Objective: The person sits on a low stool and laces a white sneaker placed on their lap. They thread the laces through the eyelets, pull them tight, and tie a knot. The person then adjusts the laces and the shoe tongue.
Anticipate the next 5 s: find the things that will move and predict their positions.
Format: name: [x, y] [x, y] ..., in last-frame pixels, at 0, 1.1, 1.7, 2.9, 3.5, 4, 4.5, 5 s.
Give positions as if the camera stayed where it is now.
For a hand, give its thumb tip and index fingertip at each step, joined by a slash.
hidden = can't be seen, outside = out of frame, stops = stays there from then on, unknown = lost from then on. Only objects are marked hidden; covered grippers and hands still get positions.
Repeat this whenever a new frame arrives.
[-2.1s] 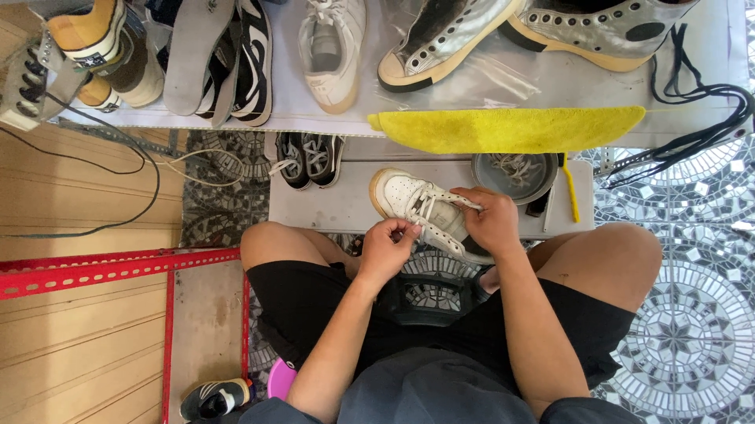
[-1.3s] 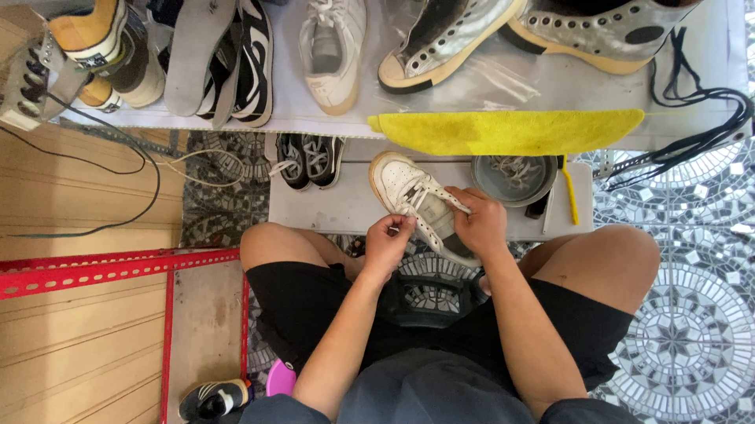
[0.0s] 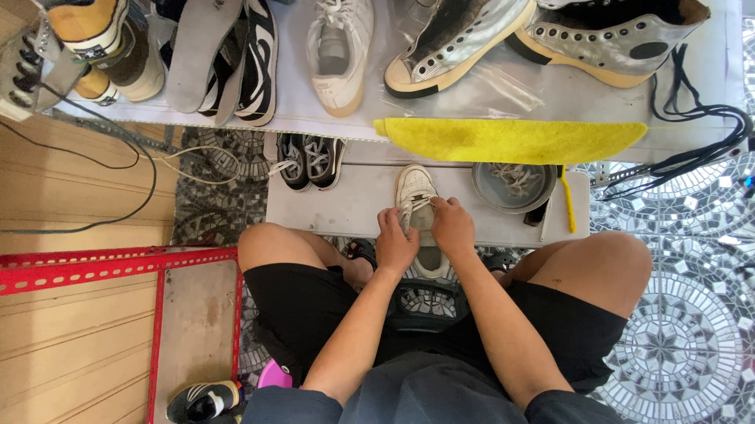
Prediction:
white shoelace: [413, 207] [410, 207] [385, 205] [416, 292] [325, 212] [339, 240] [418, 207] [425, 208]
left hand: [411, 229]/[400, 211] [403, 207]/[399, 210] [341, 198]/[344, 211] [403, 375]/[422, 323] [143, 137]/[163, 137] [286, 166]/[291, 169] [418, 211]/[418, 209] [429, 215]/[425, 216]

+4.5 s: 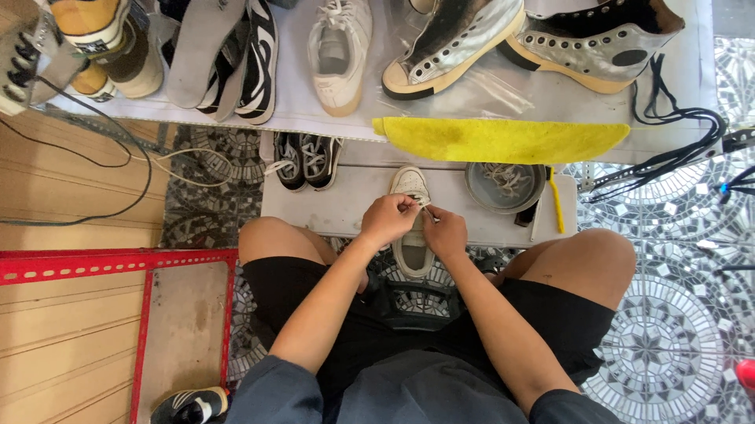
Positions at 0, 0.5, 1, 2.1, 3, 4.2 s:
white shoelace: [415, 205] [421, 207] [425, 208] [430, 208] [431, 208] [422, 206]
left hand: [416, 208]/[416, 207] [426, 214]/[422, 215] [427, 214]/[422, 215] [434, 209]/[426, 212] [431, 210]/[428, 213] [425, 209]/[421, 211]

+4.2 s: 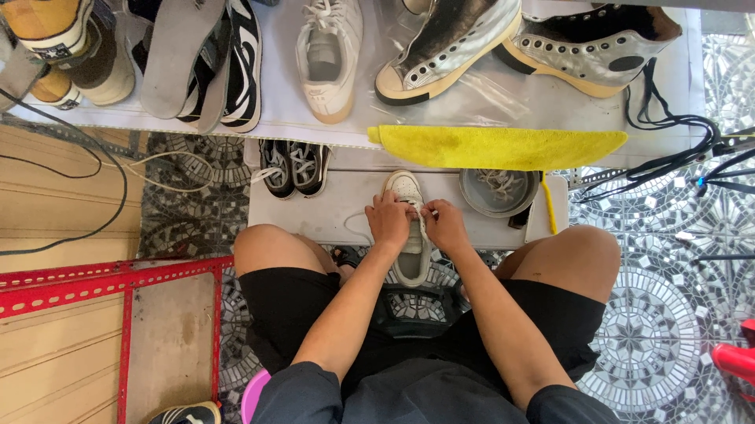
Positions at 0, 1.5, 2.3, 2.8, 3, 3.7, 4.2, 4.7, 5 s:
white low-top sneaker: [408, 228] [402, 225] [401, 225] [398, 224] [395, 223] [388, 224] stops
white shoelace: [414, 210] [390, 207] [372, 202] [374, 198] [373, 194] [382, 198] stops
left hand: [417, 213]/[413, 214] [362, 196]/[359, 210] [323, 177]/[317, 200] [333, 188]/[321, 192] [329, 179]/[326, 183] [353, 180]/[355, 186] [353, 179]/[359, 184] [367, 179]/[369, 179] [376, 187]/[370, 188]
right hand: [424, 209]/[424, 210] [424, 209]/[425, 213] [428, 208]/[428, 211] [438, 209]/[431, 211] [436, 214]/[428, 215] [409, 214]/[412, 216] [421, 219]/[417, 220] [421, 218]/[417, 221] [402, 206]/[410, 218]

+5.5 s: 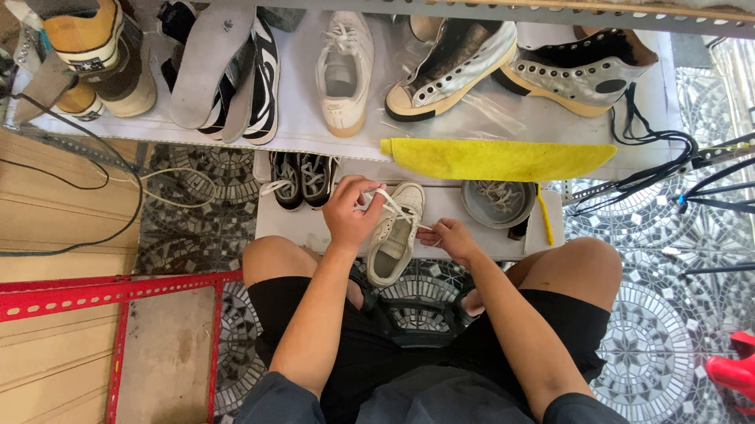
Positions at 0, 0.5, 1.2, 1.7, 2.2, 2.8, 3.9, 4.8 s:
right hand: [428, 225]/[428, 234] [411, 217]/[417, 230] [418, 220]/[416, 232] [421, 223]/[420, 230] [411, 218]/[416, 230] [420, 219]/[419, 230] [413, 224]/[416, 230] [418, 226]/[420, 233]

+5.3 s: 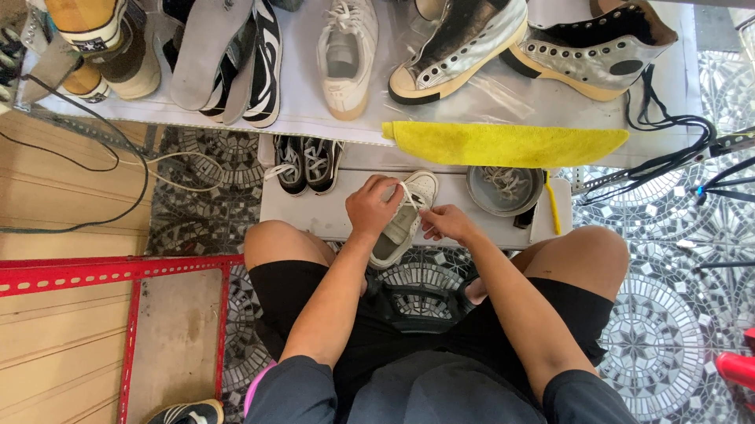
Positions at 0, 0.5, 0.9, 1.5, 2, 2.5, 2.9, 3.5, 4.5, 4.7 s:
left hand: [398, 183]/[398, 181] [388, 199]/[386, 190] [392, 201]/[389, 206] [391, 198]/[384, 204] [383, 200]/[380, 206] [401, 212]/[385, 210] [394, 214]/[387, 206] stops

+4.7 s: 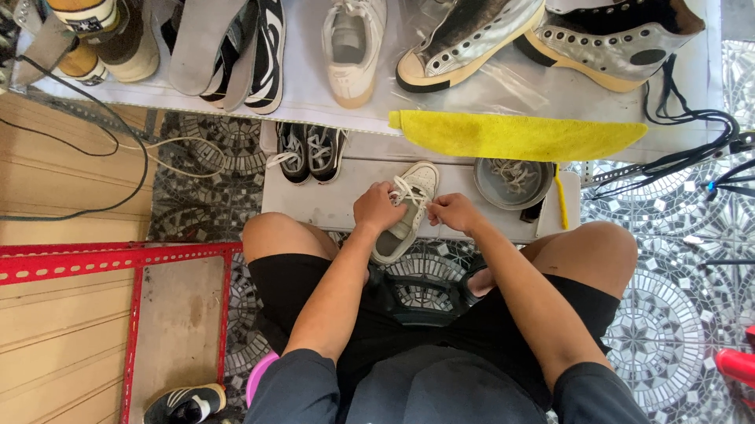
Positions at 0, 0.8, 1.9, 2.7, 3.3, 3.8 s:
white low-top sneaker: [406, 212] [405, 213] [406, 212] [408, 211] [416, 212] [423, 213]
left hand: [404, 208]/[395, 196] [405, 206]/[393, 196] [405, 206]/[394, 196] [406, 204]/[395, 196] [395, 194]/[397, 203] [379, 188]/[380, 195]
right hand: [428, 205]/[430, 217] [423, 206]/[427, 219] [433, 213]/[434, 226] [429, 209]/[430, 220] [449, 195]/[445, 207] [471, 187]/[467, 202]

